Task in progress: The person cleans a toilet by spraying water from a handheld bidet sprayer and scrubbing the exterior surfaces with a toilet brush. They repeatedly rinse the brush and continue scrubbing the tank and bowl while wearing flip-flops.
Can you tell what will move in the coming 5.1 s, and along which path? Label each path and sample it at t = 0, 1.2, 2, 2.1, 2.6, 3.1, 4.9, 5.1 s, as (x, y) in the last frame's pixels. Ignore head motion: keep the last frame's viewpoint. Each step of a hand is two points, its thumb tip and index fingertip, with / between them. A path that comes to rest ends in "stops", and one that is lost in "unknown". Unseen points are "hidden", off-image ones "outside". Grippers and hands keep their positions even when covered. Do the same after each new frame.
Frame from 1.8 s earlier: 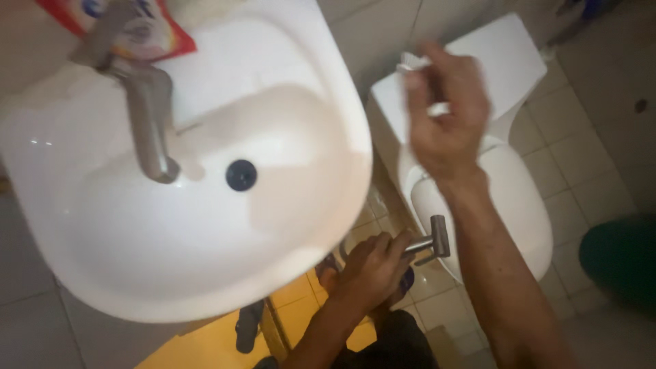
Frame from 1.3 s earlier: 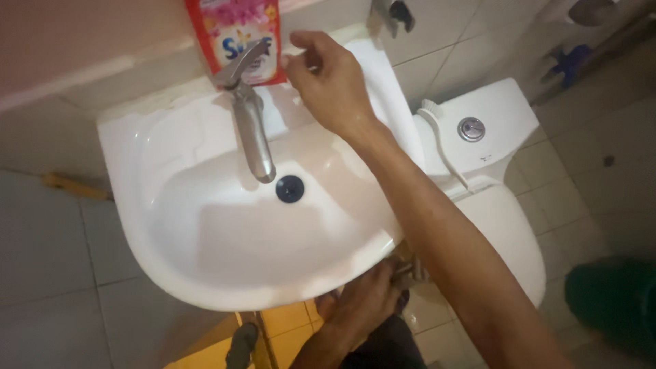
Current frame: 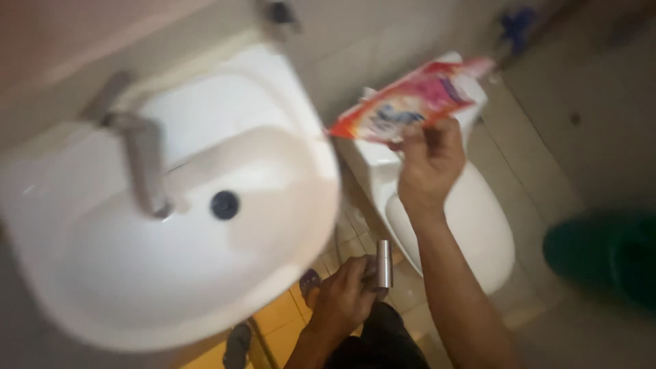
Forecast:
chrome handheld bidet sprayer: (378, 269) (513, 274) (508, 278) (507, 277) (489, 272) (478, 293) (318, 263) (323, 262)
red Surf detergent pouch: (412, 100) (529, 249) (521, 260) (540, 260) (520, 249) (562, 258) hidden (14, 57)
left hand: (379, 283)/(371, 260) (510, 284)/(506, 268) (499, 286)/(501, 270) (496, 287)/(499, 271) (484, 280)/(479, 267) (460, 301)/(465, 285) (332, 275)/(323, 255) (337, 279)/(325, 255)
right hand: (412, 130)/(416, 129) (531, 257)/(518, 256) (532, 267)/(522, 270) (543, 269)/(526, 263) (528, 251)/(517, 252) (573, 264)/(575, 260) unknown

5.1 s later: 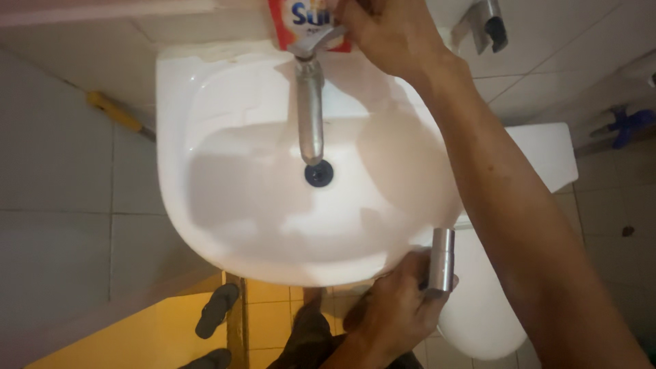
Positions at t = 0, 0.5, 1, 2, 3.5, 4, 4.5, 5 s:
chrome handheld bidet sprayer: (438, 264) (439, 265) (452, 273) (513, 318) (540, 365) outside outside (535, 366)
white scrub brush: hidden hidden hidden (513, 184) (546, 358) (532, 318) outside (540, 298)
red Surf detergent pouch: (308, 18) (304, 26) (322, 29) hidden hidden hidden hidden hidden
left hand: (451, 283)/(437, 260) (442, 286)/(430, 253) (447, 291)/(438, 261) (511, 328)/(509, 306) outside/(529, 355) outside/(544, 365) outside/(542, 368) outside/(530, 361)
right hand: (341, 2)/(340, 8) (363, 8)/(352, 23) (419, 30)/(410, 30) (508, 215)/(516, 208) (535, 367)/(532, 365) (514, 327)/(524, 323) outside (524, 310)/(535, 305)

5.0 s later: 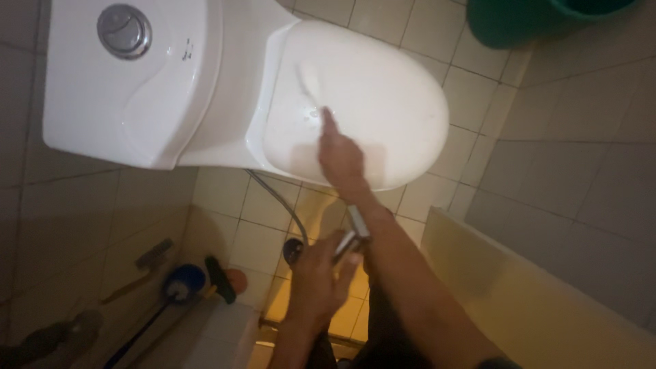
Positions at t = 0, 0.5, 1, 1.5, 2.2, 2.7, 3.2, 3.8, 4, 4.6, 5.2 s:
chrome handheld bidet sprayer: (350, 237) (382, 229) (417, 234) (438, 224) (411, 206) (373, 219) (378, 221) (322, 242) (332, 243) (362, 250) (325, 255)
white scrub brush: (321, 103) (408, 177) (445, 101) (433, 170) (388, 79) (357, 104) (422, 101) (285, 137) (317, 139) (415, 157) (301, 167)
left hand: (355, 254)/(345, 233) (383, 248)/(372, 225) (419, 252)/(408, 227) (440, 245)/(425, 221) (413, 222)/(402, 206) (381, 238)/(365, 216) (376, 247)/(365, 219) (322, 265)/(312, 236) (329, 266)/(321, 236) (356, 271)/(350, 243) (325, 276)/(317, 251)
right hand: (328, 134)/(333, 109) (399, 205)/(409, 182) (441, 129)/(449, 111) (436, 196)/(427, 199) (391, 109)/(397, 85) (365, 136)/(370, 110) (411, 129)/(423, 107) (299, 172)/(295, 141) (329, 178)/(330, 150) (403, 181)/(416, 162) (314, 197)/(313, 174)

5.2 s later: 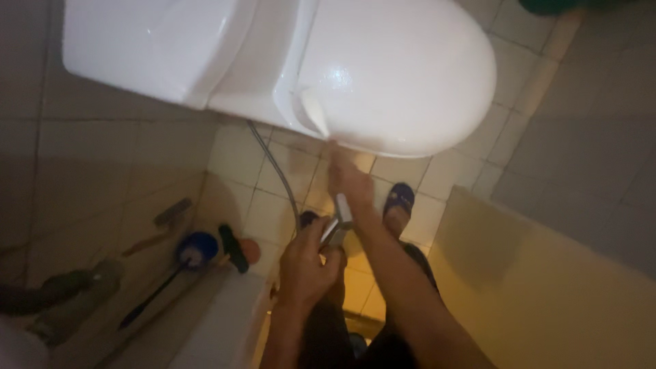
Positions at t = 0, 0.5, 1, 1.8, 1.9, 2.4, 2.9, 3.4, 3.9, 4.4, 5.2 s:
chrome handheld bidet sprayer: (335, 224) (358, 224) (346, 223) (401, 213) (405, 210) (419, 191) (444, 185) (462, 186) (458, 182) (452, 171) (478, 172)
white scrub brush: (325, 131) (439, 155) (316, 122) (464, 99) (463, 121) (433, 129) (463, 105) (448, 150) (469, 121) (458, 144) (445, 147)
left hand: (331, 247)/(327, 218) (351, 246)/(347, 218) (352, 249)/(340, 217) (405, 229)/(391, 209) (409, 225)/(395, 204) (424, 209)/(410, 190) (448, 201)/(432, 182) (467, 202)/(451, 181) (462, 197)/(449, 177) (457, 190)/(442, 171) (478, 187)/(466, 162)
right hand: (333, 166)/(336, 141) (426, 181)/(438, 165) (324, 163)/(329, 134) (454, 134)/(469, 110) (450, 149)/(465, 131) (424, 156)/(437, 138) (456, 134)/(471, 115) (445, 177)/(454, 158) (461, 145)/(473, 129) (457, 171)/(466, 156) (444, 167)/(454, 150)

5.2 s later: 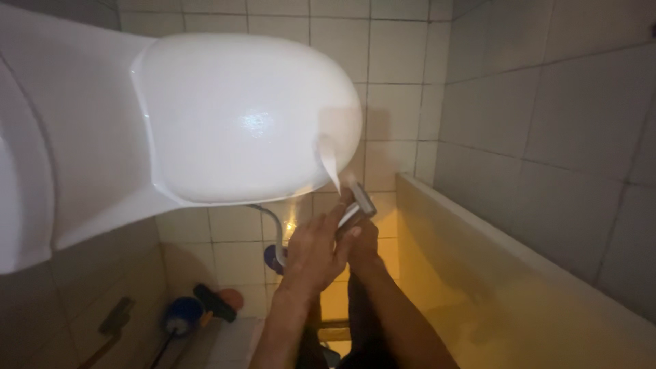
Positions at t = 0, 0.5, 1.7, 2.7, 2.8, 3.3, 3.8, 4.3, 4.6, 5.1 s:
chrome handheld bidet sprayer: (354, 210) (345, 213) (341, 211) (338, 222) (334, 223) (290, 243) (217, 273) (186, 294) (212, 276) (262, 265)
white scrub brush: (334, 177) (334, 138) (351, 121) (356, 103) (349, 88) (310, 170) (205, 206) (162, 221) (213, 196) (295, 182)
left hand: (354, 228)/(341, 200) (348, 228)/(336, 205) (346, 228)/(330, 205) (341, 238)/(328, 218) (336, 239)/(324, 219) (297, 262)/(283, 239) (224, 289)/(214, 267) (193, 307)/(180, 282) (219, 295)/(207, 269) (261, 284)/(250, 259)
right hand: (336, 200)/(345, 178) (338, 168)/(347, 143) (352, 153)/(362, 130) (362, 130)/(370, 110) (358, 118)/(363, 96) (310, 209)/(321, 179) (212, 253)/(214, 215) (176, 266)/(173, 232) (230, 235)/(230, 206) (299, 210)/(306, 187)

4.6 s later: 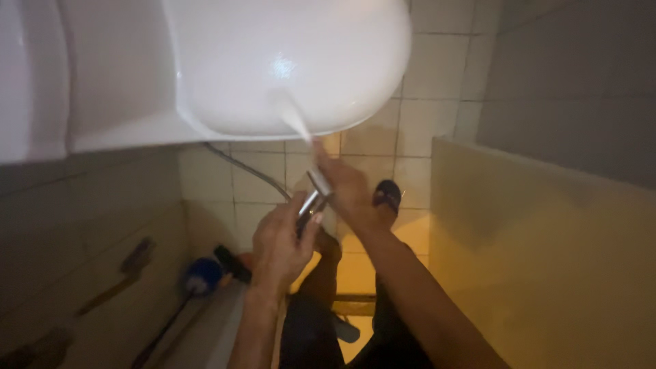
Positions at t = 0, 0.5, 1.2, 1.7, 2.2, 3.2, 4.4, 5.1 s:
chrome handheld bidet sprayer: (313, 200) (360, 195) (347, 209) (341, 204) (322, 202) (334, 207) (319, 194) (334, 186)
white scrub brush: (304, 132) (377, 131) (387, 117) (374, 135) (283, 151) (383, 131) (367, 54) (387, 18)
left hand: (320, 217)/(307, 194) (359, 212)/(347, 189) (351, 224)/(338, 202) (346, 221)/(330, 198) (328, 221)/(312, 197) (339, 230)/(323, 204) (322, 218)/(309, 194) (336, 210)/(322, 183)
right hand: (317, 172)/(318, 146) (379, 159)/(387, 138) (393, 150)/(397, 127) (382, 169)/(383, 143) (306, 183)/(297, 166) (394, 170)/(400, 145) (373, 92)/(380, 60) (387, 69)/(396, 34)

